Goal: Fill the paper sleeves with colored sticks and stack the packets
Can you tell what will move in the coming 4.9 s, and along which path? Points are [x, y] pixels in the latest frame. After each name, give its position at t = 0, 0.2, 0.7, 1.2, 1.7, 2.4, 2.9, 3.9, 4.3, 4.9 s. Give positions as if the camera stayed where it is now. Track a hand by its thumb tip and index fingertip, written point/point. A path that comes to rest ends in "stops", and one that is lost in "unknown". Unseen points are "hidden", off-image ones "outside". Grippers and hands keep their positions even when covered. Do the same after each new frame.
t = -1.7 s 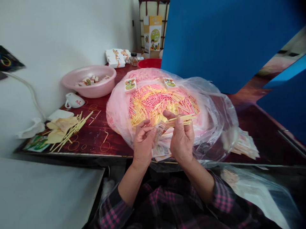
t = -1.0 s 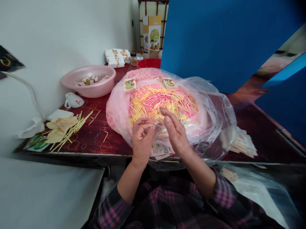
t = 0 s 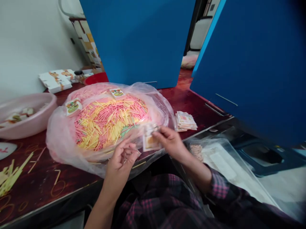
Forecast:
small printed sleeve: [152, 138] [187, 115] [184, 121] [183, 123] stops
small printed sleeve: hidden hidden [133, 156] [138, 157] [135, 159] [119, 158] [116, 157] [116, 153] [113, 150] [116, 148]
left hand: [135, 153]/[132, 141] [133, 161]/[135, 160] [128, 156]/[129, 155] [129, 163]/[132, 162] [122, 162]/[123, 153] [97, 163]/[103, 163] [95, 162]/[99, 161] [97, 157]/[101, 156] [91, 156]/[91, 156] [98, 151]/[96, 153]
right hand: [153, 133]/[153, 135] [186, 111]/[183, 111] [187, 116]/[186, 110] [141, 156]/[142, 157] [124, 159]/[124, 158] [101, 133]/[93, 137] [99, 136]/[92, 141] [99, 123]/[100, 124] [100, 126]/[102, 128] [99, 119]/[96, 122]

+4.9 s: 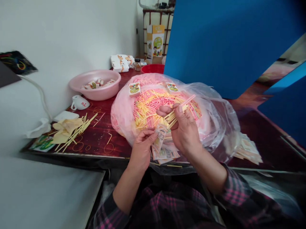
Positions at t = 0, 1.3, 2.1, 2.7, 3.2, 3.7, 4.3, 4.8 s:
small printed sleeve: [160, 136] [166, 136] [167, 135] [164, 133] [172, 131] [230, 142] [239, 140] [250, 143]
small printed sleeve: hidden hidden hidden hidden hidden hidden [170, 151] [184, 153]
bunch of colored sticks: [177, 111] [201, 104] [179, 120] hidden hidden hidden hidden hidden
left hand: [158, 134]/[153, 134] [168, 132]/[161, 132] [168, 133]/[162, 132] [166, 130]/[159, 130] [174, 135]/[169, 131] [178, 154]/[178, 153] [167, 146]/[169, 149] [186, 155]/[190, 155]
right hand: [177, 106]/[168, 107] [199, 101]/[190, 102] [175, 120]/[172, 117] [171, 102]/[167, 99] [174, 127]/[172, 125] [239, 136]/[230, 128] [249, 135]/[247, 131] [193, 158]/[186, 158]

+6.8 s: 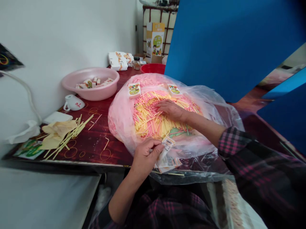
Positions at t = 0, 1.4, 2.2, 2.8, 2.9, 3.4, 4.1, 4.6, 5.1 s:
small printed sleeve: [165, 148] [172, 134] [170, 135] [177, 140] [177, 139] [174, 138] [171, 138] [185, 142] [185, 145]
bunch of colored sticks: hidden [167, 117] [203, 115] [206, 129] [198, 129] hidden hidden hidden hidden
left hand: [163, 145]/[165, 147] [173, 131]/[171, 137] [168, 135]/[165, 136] [181, 141]/[174, 140] [181, 141]/[174, 141] [176, 137]/[171, 137] [173, 136]/[170, 136] [187, 148]/[179, 144] [195, 155]/[187, 145]
right hand: [161, 113]/[156, 113] [162, 127]/[168, 128] [207, 105]/[188, 105] [206, 126]/[193, 126] [199, 128]/[187, 129] [184, 124]/[174, 123] [173, 136]/[170, 119] [198, 133]/[195, 130] [200, 144]/[197, 135]

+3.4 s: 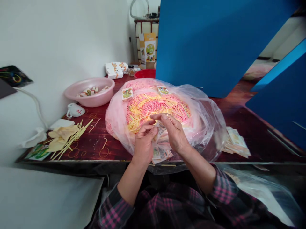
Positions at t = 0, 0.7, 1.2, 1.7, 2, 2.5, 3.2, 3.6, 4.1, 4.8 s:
small printed sleeve: [160, 131] [158, 131] [169, 133] [169, 135] [180, 134] [235, 130] [235, 138] stops
small printed sleeve: hidden hidden hidden hidden hidden hidden [162, 152] [169, 149] [164, 153] [149, 146]
left hand: [158, 128]/[155, 128] [156, 128]/[155, 128] [168, 136]/[164, 135] [175, 141]/[171, 135] [182, 142]/[179, 135] [179, 147]/[178, 147] [158, 148]/[159, 151] [167, 151]/[169, 150] [161, 148]/[163, 145] [141, 144]/[143, 146]
right hand: [161, 116]/[155, 117] [156, 128]/[154, 115] [173, 122]/[173, 121] [174, 130]/[173, 124] [190, 135]/[189, 142] [243, 127]/[239, 130] [224, 136]/[217, 132] [172, 150]/[169, 151] [165, 148]/[165, 151] [147, 126]/[142, 128]

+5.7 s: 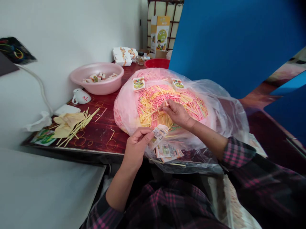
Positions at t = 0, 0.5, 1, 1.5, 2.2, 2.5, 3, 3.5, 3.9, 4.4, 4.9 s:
small printed sleeve: [158, 135] [167, 133] [170, 135] [174, 135] [191, 136] [268, 141] [249, 140] [256, 144] stops
small printed sleeve: hidden hidden hidden hidden hidden hidden [173, 148] [185, 151] [184, 154] [172, 154] [164, 147]
bunch of colored sticks: [164, 106] [192, 112] [181, 123] hidden hidden hidden hidden hidden hidden hidden hidden
left hand: [153, 133]/[153, 134] [165, 132]/[160, 131] [170, 132]/[165, 132] [175, 134]/[169, 129] [197, 147]/[183, 146] [186, 154]/[183, 151] [169, 145]/[168, 145] [182, 152]/[183, 152] [183, 154]/[180, 141] [172, 147]/[173, 149] [160, 143]/[162, 145]
right hand: [161, 109]/[160, 111] [192, 107]/[178, 108] [182, 123]/[175, 118] [182, 128]/[177, 125] [204, 141]/[197, 139] [278, 139]/[266, 135] [257, 139]/[255, 134] [235, 146]/[226, 146] [191, 155]/[185, 151] [175, 142]/[175, 150] [161, 123]/[157, 124]

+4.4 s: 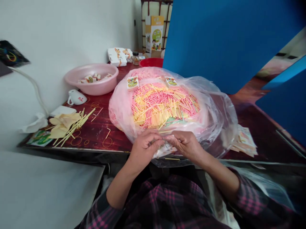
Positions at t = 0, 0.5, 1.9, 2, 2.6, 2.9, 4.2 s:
small printed sleeve: [164, 148] [156, 142] [162, 133] [162, 133] [162, 135] [168, 130] [277, 137]
left hand: [163, 141]/[165, 142] [153, 138]/[155, 140] [158, 131]/[160, 133] [159, 131]/[160, 133] [160, 131]/[161, 134] [162, 131]/[161, 129] [180, 147]/[173, 143]
right hand: [166, 136]/[167, 144] [155, 120]/[151, 121] [179, 111]/[174, 111] [178, 115]/[174, 115] [167, 124]/[159, 119] [167, 127]/[165, 118] [281, 129]/[280, 129]

